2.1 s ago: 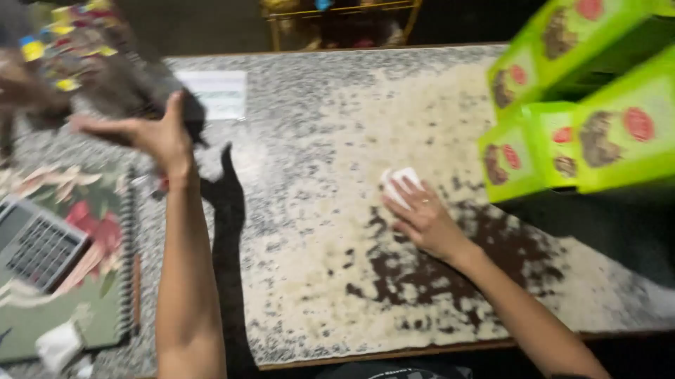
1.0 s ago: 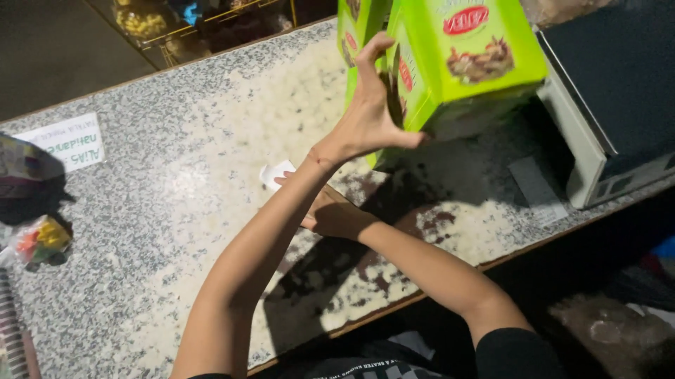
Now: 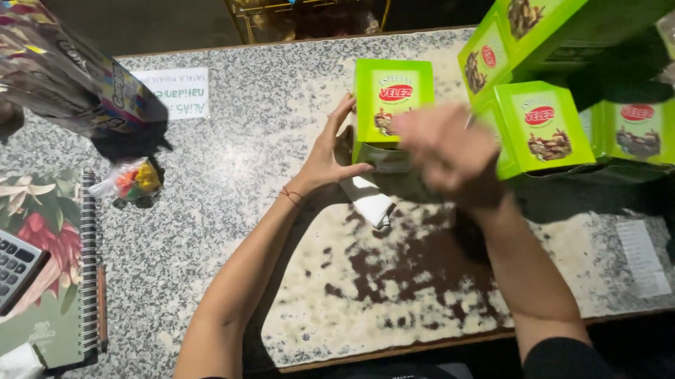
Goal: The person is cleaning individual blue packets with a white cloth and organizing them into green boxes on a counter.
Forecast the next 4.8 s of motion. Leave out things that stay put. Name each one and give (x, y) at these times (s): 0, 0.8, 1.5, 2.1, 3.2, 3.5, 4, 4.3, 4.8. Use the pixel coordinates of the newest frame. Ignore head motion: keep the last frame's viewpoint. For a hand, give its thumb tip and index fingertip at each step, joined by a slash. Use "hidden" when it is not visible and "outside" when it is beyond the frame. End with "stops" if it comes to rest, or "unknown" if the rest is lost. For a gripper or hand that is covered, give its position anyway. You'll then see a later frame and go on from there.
green Velez spice box: (393, 114) (393, 115) (397, 118) (404, 121) (422, 126) stops
blue Velez packet: hidden hidden hidden hidden hidden hidden (423, 115) (438, 101) (325, 118)
left hand: (375, 171)/(352, 97) (370, 164)/(356, 101) (373, 165)/(360, 104) (372, 164)/(370, 116) (377, 168)/(378, 134) (377, 167)/(378, 133) (369, 155)/(376, 137) (365, 148)/(373, 141) (260, 102)/(339, 109)
right hand: (427, 153)/(406, 131) (397, 152)/(379, 99) (450, 107)/(396, 82) (417, 72)/(436, 23) (424, 153)/(430, 140) (422, 156)/(422, 148) (421, 111)/(416, 88) (451, 67)/(452, 38) (315, 141)/(309, 139)

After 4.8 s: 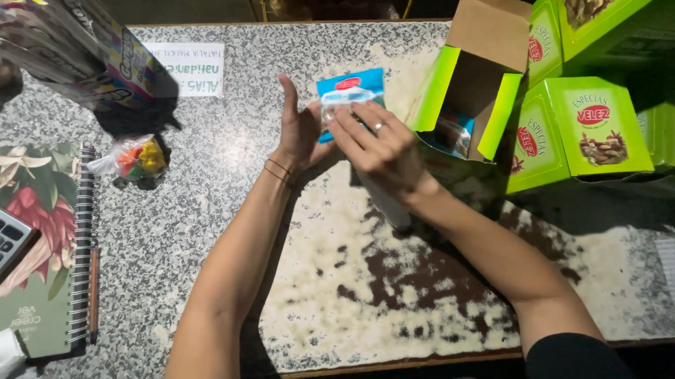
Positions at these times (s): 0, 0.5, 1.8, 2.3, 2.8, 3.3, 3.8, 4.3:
blue Velez packet: (350, 102) (292, 105) (276, 112) stops
blue Velez packet: hidden hidden hidden hidden (501, 75) (337, 117) (328, 120) (334, 121)
left hand: (280, 80)/(364, 94) (299, 97)/(282, 68) (310, 140)/(309, 123) (310, 141)/(308, 124) (310, 139)/(308, 122) (300, 138)/(319, 124) (316, 135)/(292, 102) (313, 137)/(311, 120)
right hand: (338, 127)/(332, 124) (308, 163)/(304, 135) (454, 137)/(432, 89) (442, 123)/(431, 102) (532, 45)/(537, 46) (358, 115)/(353, 113) (353, 144)/(337, 125) (342, 158)/(327, 131)

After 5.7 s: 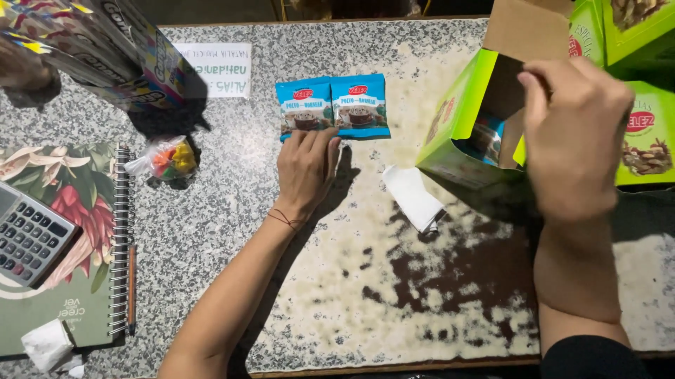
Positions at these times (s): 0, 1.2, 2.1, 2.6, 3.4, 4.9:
blue Velez packet: hidden (518, 104) (348, 135) (317, 129) (312, 125) (309, 124)
left hand: (338, 140)/(338, 133) (341, 144)/(340, 147) (330, 134)/(343, 117) (312, 121)/(297, 101) (305, 119)/(290, 88) (323, 132)/(324, 119)
right hand: (523, 76)/(526, 63) (534, 71)/(547, 36) (339, 171)/(334, 171) (329, 185)/(325, 169) (331, 195)/(323, 147) (487, 130)/(477, 128)

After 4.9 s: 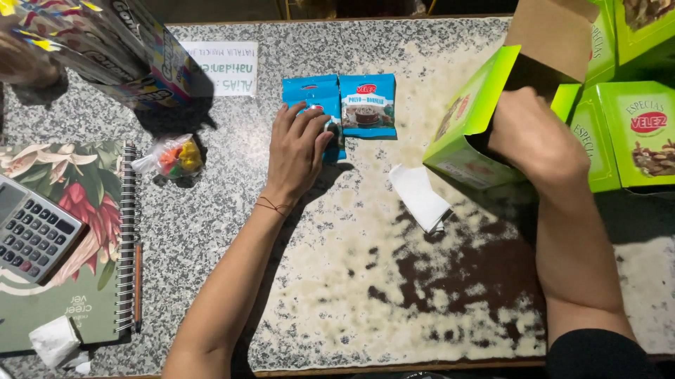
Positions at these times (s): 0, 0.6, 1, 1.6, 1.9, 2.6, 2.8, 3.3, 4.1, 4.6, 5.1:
blue Velez packet: hidden (533, 58) (364, 127) (357, 128) (373, 112) stops
blue Velez packet: hidden hidden hidden hidden hidden hidden hidden hidden hidden (588, 70) (357, 135)
left hand: (328, 132)/(329, 119) (342, 142)/(354, 146) (337, 147)/(339, 159) (336, 139)/(337, 116) (345, 135)/(329, 102) (349, 137)/(324, 105) (353, 138)/(336, 105) (364, 161)/(369, 150) (364, 160)/(370, 152) (364, 161)/(368, 153) (340, 157)/(357, 153)
right hand: (494, 131)/(483, 129) (557, 74)/(572, 47) (353, 167)/(347, 162) (362, 152)/(364, 122) (377, 137)/(383, 95) (369, 144)/(359, 115) (380, 137)/(367, 120) (494, 145)/(489, 134) (498, 134)/(488, 140) (616, 45)/(637, 32) (372, 145)/(362, 137)

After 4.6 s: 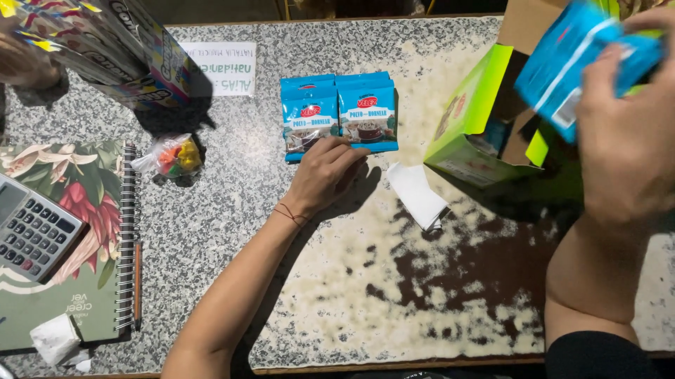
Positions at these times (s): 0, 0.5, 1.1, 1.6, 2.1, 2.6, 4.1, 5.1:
blue Velez packet: (582, 68) (354, 135) (359, 126) (360, 133) (366, 138) stops
left hand: (361, 160)/(366, 152) (338, 156)/(355, 153) (332, 134)/(339, 120) (334, 129)/(320, 99) (353, 144)/(347, 127) (372, 172)/(367, 166) (372, 172)/(363, 171) (367, 155)/(382, 147)
right hand: (609, 44)/(630, 31) (368, 144)/(358, 136) (356, 168)/(349, 157) (377, 138)/(377, 116) (374, 147)/(383, 120) (442, 100)/(441, 100) (482, 132)/(479, 143) (488, 108)/(488, 93)

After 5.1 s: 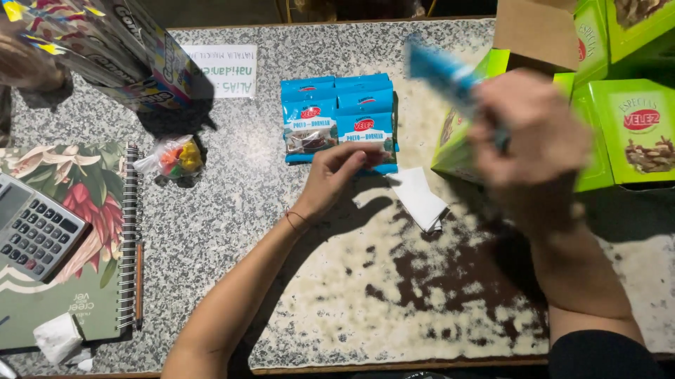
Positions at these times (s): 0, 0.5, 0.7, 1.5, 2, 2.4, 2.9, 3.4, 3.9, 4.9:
white folded cloth: (418, 198) (418, 198) (418, 198) (418, 198) (418, 198) (418, 198) (418, 198) (418, 198) (402, 192) (321, 178)
green Velez spice box: (502, 120) (502, 120) (502, 120) (502, 120) (502, 120) (502, 120) (512, 120) (518, 131) stops
blue Velez packet: (451, 82) (351, 120) (356, 129) (299, 140) (301, 144) (300, 145) (301, 146) (290, 146) stops
blue Velez packet: hidden hidden hidden hidden hidden hidden hidden (546, 72) (337, 152) (327, 137)
left hand: (366, 155)/(381, 147) (344, 132)/(351, 119) (340, 137)/(344, 131) (285, 134)/(265, 112) (322, 148)/(310, 123) (319, 150)/(311, 124) (320, 151)/(314, 126) (347, 165)/(381, 162) (317, 142)/(337, 138) (305, 153)/(334, 154)
right hand: (483, 108)/(484, 93) (354, 167)/(362, 150) (380, 144)/(379, 130) (516, 125)/(503, 108) (515, 148)/(493, 128) (560, 127)/(530, 108) (572, 117)/(529, 98) (549, 69)/(564, 58) (386, 208)/(386, 165) (319, 207)/(307, 194)

